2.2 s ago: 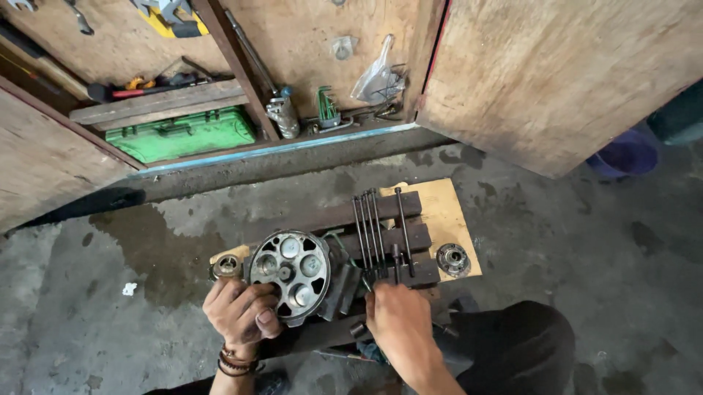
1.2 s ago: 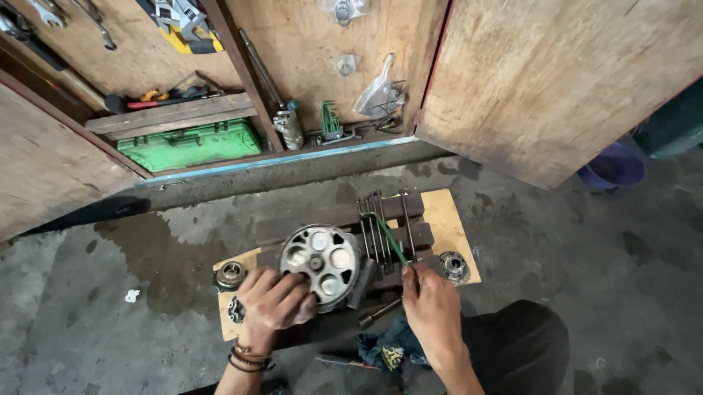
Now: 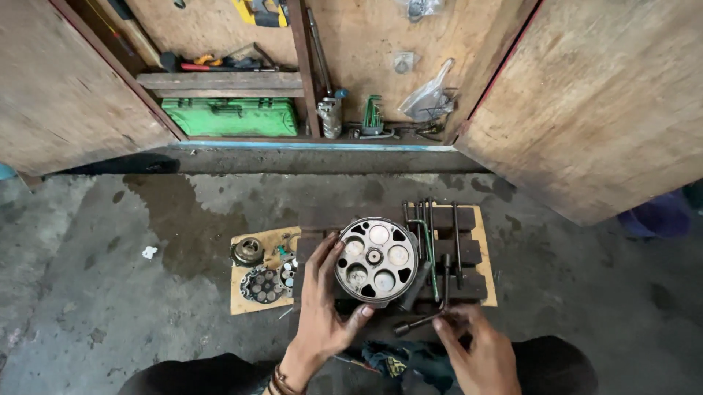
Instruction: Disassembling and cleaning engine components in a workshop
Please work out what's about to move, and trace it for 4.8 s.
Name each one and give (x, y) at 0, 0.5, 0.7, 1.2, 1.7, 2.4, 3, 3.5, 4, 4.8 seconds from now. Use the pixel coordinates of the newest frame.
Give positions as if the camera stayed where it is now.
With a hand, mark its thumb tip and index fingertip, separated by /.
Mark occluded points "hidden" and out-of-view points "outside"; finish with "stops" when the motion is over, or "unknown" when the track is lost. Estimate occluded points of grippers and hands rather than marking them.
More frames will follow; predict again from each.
dark teal rag: (412, 360) (418, 366) (426, 366) (428, 369) (484, 312) (423, 274) (447, 308) (459, 354) (497, 331) (439, 303)
left hand: (373, 304)/(343, 245) (401, 364)/(400, 357) (414, 368)/(415, 360) (395, 383)/(396, 385) (397, 340)/(329, 271) (412, 301)/(347, 229) (417, 299)/(359, 228) (423, 290)/(406, 227) (423, 291)/(401, 231) (371, 310)/(336, 242)
right hand: (438, 325)/(452, 322) (454, 388)/(438, 386) (442, 379)/(433, 383) (438, 383)/(425, 379) (481, 326)/(485, 299) (452, 311)/(426, 269) (467, 339)/(446, 301) (463, 382)/(453, 348) (474, 323)/(483, 291) (436, 289)/(440, 267)

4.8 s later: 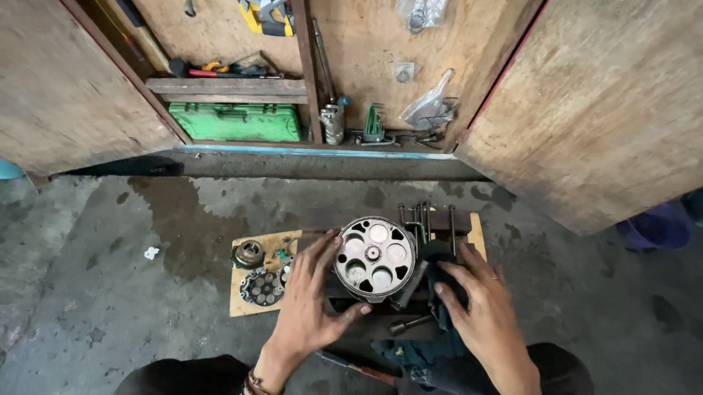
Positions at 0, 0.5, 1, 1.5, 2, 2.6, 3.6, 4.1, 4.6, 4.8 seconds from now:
metal compressor cylinder block: (373, 261) (377, 264) (375, 260) (376, 257) (377, 255) (368, 261) (350, 271) (355, 276) (361, 277) (366, 277)
dark teal rag: (443, 294) (424, 287) stops
left hand: (373, 306)/(341, 239) (378, 309)/(335, 245) (371, 305)/(335, 249) (365, 305)/(335, 242) (367, 302)/(341, 238) (360, 313)/(334, 245) (349, 322)/(344, 293) (350, 322)/(348, 295) (352, 317)/(358, 293) (356, 319)/(367, 295)
right hand: (436, 289)/(440, 268) (414, 291)/(422, 257) (393, 309)/(426, 250) (392, 305)/(423, 251) (397, 302)/(422, 246) (405, 315)/(420, 253) (394, 311)/(398, 256) (414, 339)/(406, 261) (382, 324)/(383, 244) (387, 321)/(385, 246)

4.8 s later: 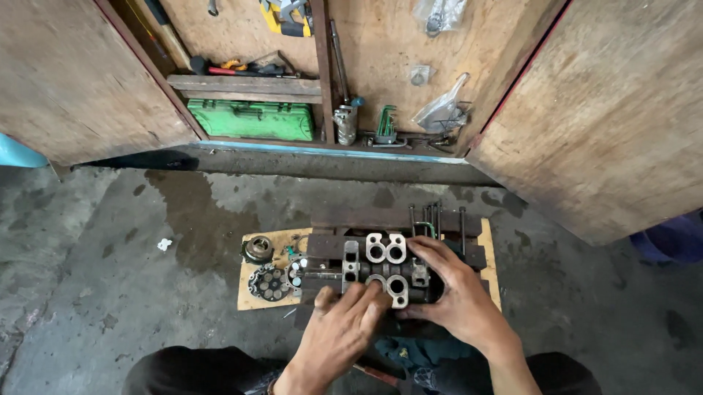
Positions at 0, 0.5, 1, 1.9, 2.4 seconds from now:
left hand: (373, 315)/(385, 291) (370, 346)/(382, 323) (360, 297)/(351, 262) (354, 294)/(348, 268) (345, 296)/(349, 268)

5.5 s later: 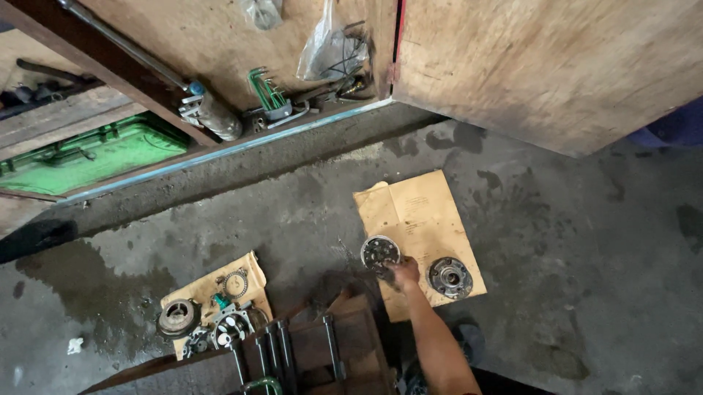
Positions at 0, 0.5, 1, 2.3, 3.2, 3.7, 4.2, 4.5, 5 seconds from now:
silver round valve plate: (380, 253) (395, 257) (441, 252) outside outside outside outside outside outside
right hand: (385, 263)/(398, 260) (401, 257)/(408, 259) (459, 268)/(459, 265) outside outside outside outside outside outside

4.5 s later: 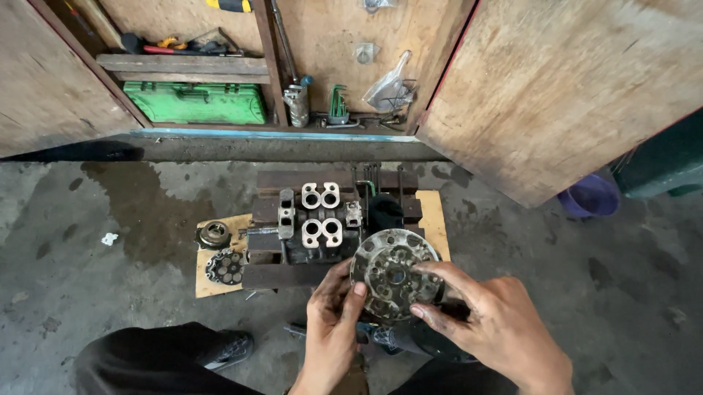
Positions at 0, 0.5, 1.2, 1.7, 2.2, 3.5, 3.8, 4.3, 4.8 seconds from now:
silver round valve plate: (397, 274) (393, 275) (363, 259) (328, 247) (325, 226) (369, 253) (374, 259) (379, 271) (352, 261)
black round gasket: (453, 335) (465, 330) (477, 353) (477, 346) (468, 331) (455, 337) (455, 336) (439, 346) (441, 296)
thin perforated reed valve disc: (399, 285) (399, 283) (415, 283) (419, 268) (417, 255) (414, 260) (414, 265) (386, 282) (361, 271)
left hand: (362, 289)/(365, 261) (360, 284)/(362, 257) (322, 265)/(330, 246) (289, 244)/(304, 231) (288, 233)/(302, 215) (332, 250)/(340, 249) (337, 258)/(338, 251) (344, 257)/(359, 251) (312, 248)/(325, 241)
right hand: (417, 313)/(418, 268) (451, 282)/(447, 280) (455, 290)/(473, 308) (465, 281)/(486, 301) (457, 271)/(467, 285) (440, 276)/(443, 289) (441, 280)/(445, 286) (423, 289)/(416, 289) (447, 275)/(443, 263)

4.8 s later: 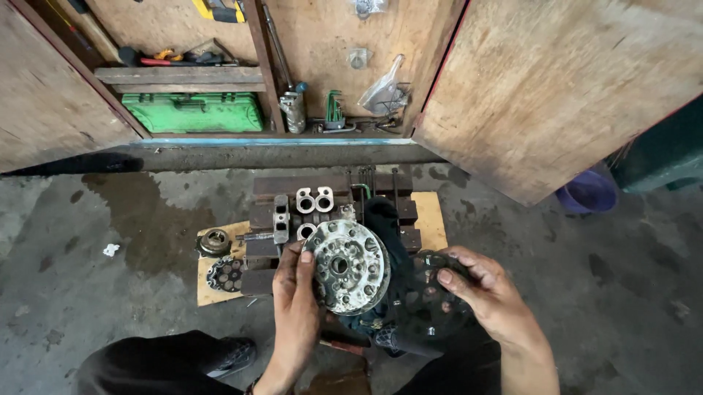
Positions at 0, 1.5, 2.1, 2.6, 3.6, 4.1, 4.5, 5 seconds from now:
silver round valve plate: (345, 267) (377, 320) (451, 353) (467, 350) (481, 322) (485, 298) (481, 299) (488, 282)
left hand: (305, 255)/(318, 248) (345, 306)/(353, 296) (434, 342)/(435, 321) (452, 342)/(450, 318) (467, 317)/(468, 299) (473, 293)/(471, 276) (468, 289)/(468, 272) (459, 295)/(461, 282)
right hand: (440, 278)/(435, 267) (408, 336)/(402, 307) (464, 365)/(459, 333) (478, 364)/(474, 334) (490, 338)/(486, 308) (495, 317)/(493, 287) (494, 324)/(494, 294) (503, 294)/(509, 279)

